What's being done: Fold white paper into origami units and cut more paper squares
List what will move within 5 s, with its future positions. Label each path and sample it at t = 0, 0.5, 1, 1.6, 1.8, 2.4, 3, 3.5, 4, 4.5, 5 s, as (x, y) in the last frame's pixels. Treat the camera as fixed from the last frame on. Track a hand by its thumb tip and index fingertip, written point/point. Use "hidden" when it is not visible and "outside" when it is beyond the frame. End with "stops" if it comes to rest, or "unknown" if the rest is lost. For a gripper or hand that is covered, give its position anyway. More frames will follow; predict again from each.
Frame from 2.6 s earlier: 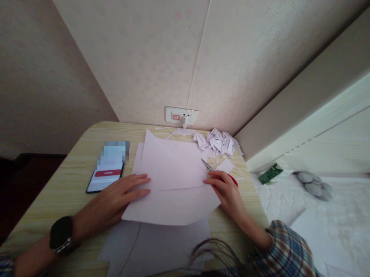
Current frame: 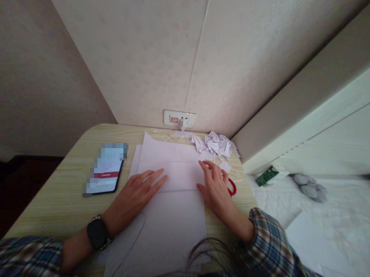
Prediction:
left hand: (146, 187)/(166, 179) (150, 195)/(168, 185) (155, 215)/(168, 189) (155, 217)/(168, 189) (155, 213)/(168, 190) (166, 201)/(176, 197) (134, 203)/(149, 198) (134, 204)/(150, 198) (125, 203)/(141, 198) (132, 204)/(146, 198) (151, 200)/(164, 196)
right hand: (202, 180)/(197, 163) (179, 201)/(170, 194) (181, 200)/(173, 193) (214, 190)/(202, 191) (205, 192)/(188, 190) (194, 197)/(183, 196) (195, 197)/(182, 197) (167, 203)/(156, 200) (194, 199)/(180, 196) (202, 201)/(186, 197) (175, 201)/(164, 199)

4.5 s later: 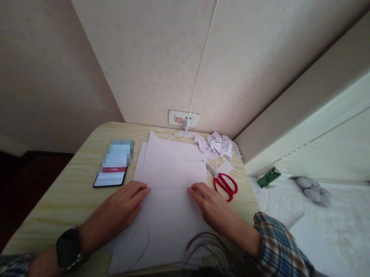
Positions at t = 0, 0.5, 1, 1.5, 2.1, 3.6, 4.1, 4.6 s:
folded white paper sheet: (173, 167) (172, 167) (172, 167) (172, 167) (172, 167) (172, 167) (170, 167) (170, 175)
left hand: (138, 197)/(151, 192) (155, 194)/(168, 191) (143, 194)/(159, 193) (139, 195)/(154, 192) (155, 195)/(170, 192) (130, 191)/(141, 189) (153, 166)/(155, 153) (160, 164)/(164, 157)
right hand: (204, 197)/(188, 193) (179, 197)/(168, 195) (195, 195)/(183, 192) (203, 196)/(187, 191) (177, 197)/(169, 194) (218, 189)/(199, 183) (190, 181)/(182, 162) (193, 183)/(184, 157)

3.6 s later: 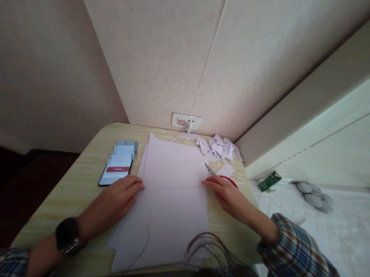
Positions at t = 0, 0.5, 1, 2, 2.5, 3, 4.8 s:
folded white paper sheet: (174, 168) (172, 168) (172, 176) (202, 184) (184, 154) (175, 133) (173, 185)
left hand: (133, 190)/(144, 189) (156, 166)/(158, 154) (163, 165)/(166, 158) (202, 149)/(204, 145) (175, 115)/(176, 113) (162, 90)/(167, 77) (138, 204)/(156, 203)
right hand: (219, 190)/(200, 184) (191, 182)/(184, 163) (194, 185)/(186, 159) (212, 150)/(218, 153) (241, 151)/(218, 134) (226, 136)/(221, 126) (205, 203)/(193, 201)

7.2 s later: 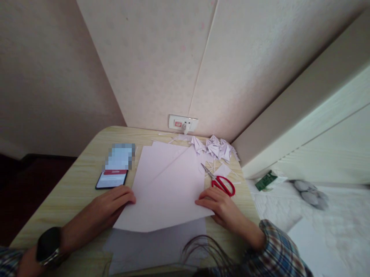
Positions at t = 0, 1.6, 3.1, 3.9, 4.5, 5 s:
folded white paper sheet: (168, 189) (170, 180) stops
right hand: (208, 207)/(193, 206) (194, 190)/(194, 182) (173, 209)/(168, 204) (188, 206)/(177, 202) (217, 200)/(199, 200) (182, 201)/(164, 198)

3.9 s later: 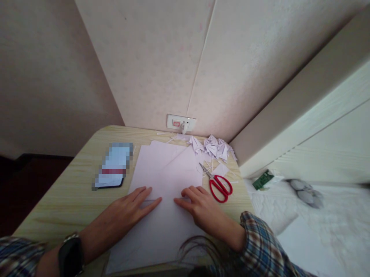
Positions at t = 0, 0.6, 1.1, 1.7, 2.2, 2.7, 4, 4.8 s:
left hand: (131, 205)/(159, 200) (111, 201)/(141, 203) (122, 200)/(138, 204) (119, 198)/(140, 203) (114, 201)/(140, 204) (117, 201)/(143, 202) unknown
right hand: (186, 205)/(175, 201) (215, 199)/(196, 199) (180, 200)/(162, 197) (177, 206)/(166, 203) (209, 201)/(188, 200) (212, 203)/(189, 201) (206, 202)/(189, 201) (188, 196)/(186, 189)

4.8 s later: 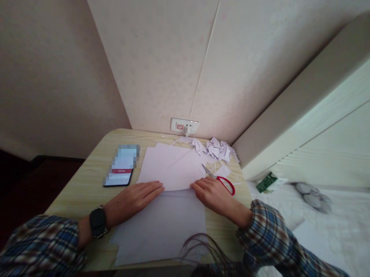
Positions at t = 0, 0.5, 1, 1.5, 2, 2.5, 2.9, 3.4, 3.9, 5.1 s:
folded white paper sheet: (173, 174) (178, 162) (182, 174) (180, 186) (178, 151) (186, 146) (186, 161) (194, 151) (189, 149) (203, 164)
left hand: (147, 193)/(165, 189) (149, 169)/(158, 162) (153, 149)/(150, 145) (146, 156)/(145, 156) (141, 141)/(122, 127) (179, 157)/(180, 134) (158, 163)/(179, 149) (160, 165)/(186, 151) (165, 163)/(185, 142) (201, 155)/(213, 154)
right hand: (191, 196)/(189, 189) (210, 160)/(202, 163) (223, 151)/(219, 153) (214, 160)/(216, 166) (207, 152)/(211, 161) (165, 202)/(167, 167) (217, 144)/(231, 124) (234, 138)/(231, 147) (219, 142)/(216, 148) (214, 150)/(220, 153)

